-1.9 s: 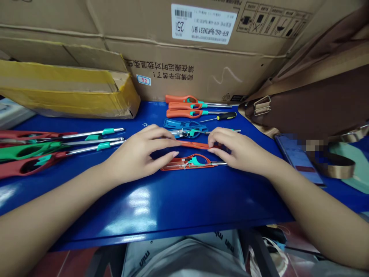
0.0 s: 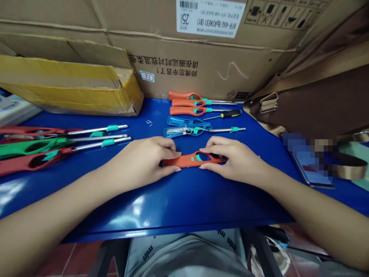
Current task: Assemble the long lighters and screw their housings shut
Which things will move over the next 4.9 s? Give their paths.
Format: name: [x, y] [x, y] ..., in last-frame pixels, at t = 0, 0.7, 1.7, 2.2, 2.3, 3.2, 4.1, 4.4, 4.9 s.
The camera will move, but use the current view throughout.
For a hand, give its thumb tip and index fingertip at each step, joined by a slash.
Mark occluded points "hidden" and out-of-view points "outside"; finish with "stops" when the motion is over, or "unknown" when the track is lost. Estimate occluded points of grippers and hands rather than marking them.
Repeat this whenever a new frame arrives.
orange long lighter: [192, 161] [195, 159] [199, 151] [200, 158] [200, 161] [195, 155] [179, 144] [185, 149] [187, 152]
orange housing half: [190, 159] [193, 158] [196, 150] [197, 158] [197, 161] [192, 155] [177, 143] [183, 148] [185, 151]
left hand: [175, 167]/[178, 162] [186, 166]/[182, 165] [191, 159]/[194, 149] [192, 171]/[200, 159] [192, 174]/[197, 164] [183, 164]/[183, 160] [173, 152]/[170, 152] [182, 156]/[178, 158] [183, 159]/[180, 159]
right hand: [202, 166]/[198, 156] [207, 163]/[210, 162] [209, 157]/[198, 152] [207, 162]/[199, 161] [206, 164]/[199, 163] [210, 158]/[214, 162] [220, 148]/[219, 150] [210, 157]/[209, 155] [211, 154]/[209, 154]

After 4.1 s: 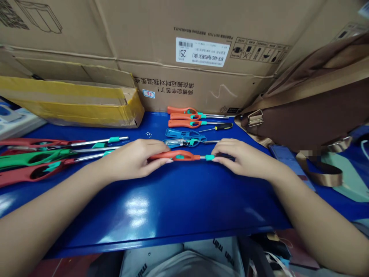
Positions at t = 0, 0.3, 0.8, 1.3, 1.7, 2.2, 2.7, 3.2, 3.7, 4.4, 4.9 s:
orange long lighter: [178, 155] [183, 159] [185, 163] [187, 165] [191, 171] [198, 176] [204, 180] [204, 179] [201, 178] [205, 178] [208, 176]
orange housing half: [175, 155] [180, 159] [183, 162] [185, 165] [187, 170] [194, 175] [200, 179] [200, 178] [197, 178] [202, 178] [204, 177]
black and yellow screwdriver: [221, 127] [221, 127] [221, 127] [221, 127] [221, 127] [224, 131] [224, 133] [176, 141] [171, 140] [205, 129] [218, 136]
left hand: [172, 162]/[169, 162] [180, 167]/[176, 169] [181, 169]/[178, 169] [180, 168]/[187, 164] [175, 176]/[180, 169] [177, 181]/[181, 174] [183, 187]/[187, 177] [183, 188]/[186, 180] [182, 186]/[182, 180] [192, 194]/[192, 179] [189, 175]/[191, 163]
right hand: [214, 159]/[213, 160] [205, 167]/[204, 165] [206, 164]/[205, 165] [209, 164]/[208, 157] [227, 135]/[220, 129] [229, 134]/[223, 128] [228, 135]/[226, 132] [179, 143]/[176, 140] [175, 143]/[171, 140] [214, 115]/[215, 125] [224, 113]/[219, 129]

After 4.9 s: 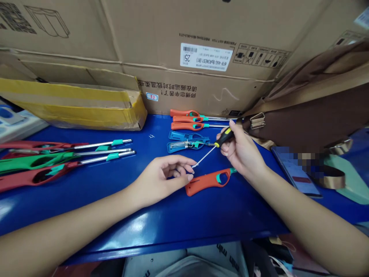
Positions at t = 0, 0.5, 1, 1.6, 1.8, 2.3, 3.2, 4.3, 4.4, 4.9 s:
black and yellow screwdriver: [224, 138] [222, 141] [222, 141] [222, 138] [222, 139] [223, 138] [235, 141] [218, 165] [217, 165] [216, 163]
left hand: [196, 178]/[196, 166] [195, 173]/[196, 174] [192, 162]/[189, 160] [189, 157]/[187, 154] [190, 157]/[188, 153] [192, 162]/[192, 160] [198, 179]/[196, 162] [196, 196]/[200, 183] stops
right hand: [230, 116]/[224, 132] [227, 120]/[221, 134] [229, 121]/[224, 135] [232, 121]/[227, 134] [233, 120]/[228, 133] [234, 119]/[231, 132] [252, 118]/[237, 131] [225, 161]/[219, 157] [223, 163]/[217, 158] [223, 164]/[221, 135]

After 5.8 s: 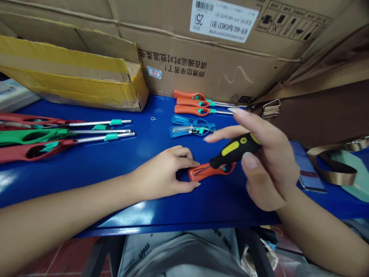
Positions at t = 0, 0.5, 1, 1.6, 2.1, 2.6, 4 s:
black and yellow screwdriver: [229, 151] [228, 150] [229, 153] [224, 145] [223, 155] [226, 149] [225, 154]
right hand: [238, 157]/[238, 113] [227, 157]/[236, 121] [220, 161]/[235, 132] [234, 150]/[226, 115] [223, 162]/[229, 128] [219, 155]/[225, 127] [238, 161]/[234, 112]

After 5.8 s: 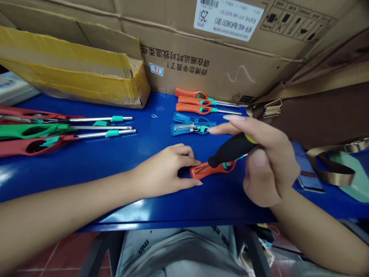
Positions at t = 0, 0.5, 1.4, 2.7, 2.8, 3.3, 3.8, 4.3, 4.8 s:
orange long lighter: [218, 168] [206, 172] [218, 169] [208, 171] [203, 172] [202, 173] [198, 172] [198, 173] [218, 168]
orange housing half: [211, 170] [203, 171] [211, 169] [204, 171] [201, 172] [201, 173] [198, 171] [207, 169] [214, 167]
black and yellow screwdriver: [229, 151] [227, 158] [232, 153] [226, 157] [226, 160] [230, 158] [235, 167] [221, 173] [280, 107]
left hand: [202, 184]/[202, 172] [201, 184]/[202, 171] [202, 184]/[202, 171] [202, 182]/[203, 172] [202, 181]/[203, 172] [201, 180]/[197, 175] [202, 180]/[206, 172] [201, 178]/[202, 173] [194, 174]/[196, 164]
right hand: [238, 156]/[229, 120] [234, 165]/[225, 137] [242, 154]/[232, 123] [232, 164]/[219, 145] [221, 171]/[215, 156] [219, 170]/[223, 142] [216, 179]/[217, 148] [217, 175]/[200, 162] [277, 108]/[301, 67]

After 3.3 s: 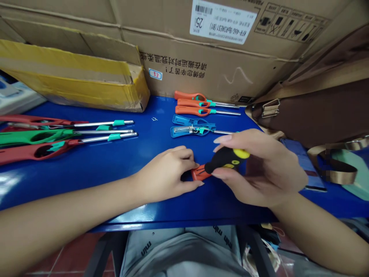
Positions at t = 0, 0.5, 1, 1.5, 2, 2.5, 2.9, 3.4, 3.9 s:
orange long lighter: [202, 173] [198, 172] [197, 173] [217, 168] [210, 152] [197, 102] stops
orange housing half: [200, 173] [197, 172] [206, 169] [213, 167] [207, 150] [195, 101] stops
black and yellow screwdriver: [223, 158] [227, 166] [215, 173] [270, 109] [247, 113] [237, 116] [235, 115] [235, 124] [234, 124]
blue long lighter: [195, 131] [195, 131] [195, 131] [195, 131] [195, 131] [195, 131] [195, 131] [198, 131] [199, 161]
blue housing half: [192, 122] [192, 122] [192, 122] [192, 122] [192, 122] [192, 122] [192, 122] [205, 125] [201, 147]
left hand: [201, 180]/[197, 176] [202, 180]/[205, 172] [200, 178]/[202, 173] [194, 175]/[195, 165] [189, 152]/[194, 146] [184, 100]/[185, 99] [187, 102]/[186, 96] [194, 137]/[201, 127] [195, 170]/[201, 149]
right hand: [214, 170]/[215, 144] [211, 179]/[209, 149] [212, 174]/[195, 163] [267, 110]/[287, 71] [265, 100]/[256, 100] [247, 108]/[245, 111] [229, 119]/[234, 114] [237, 128]/[231, 123] [215, 159]/[211, 155]

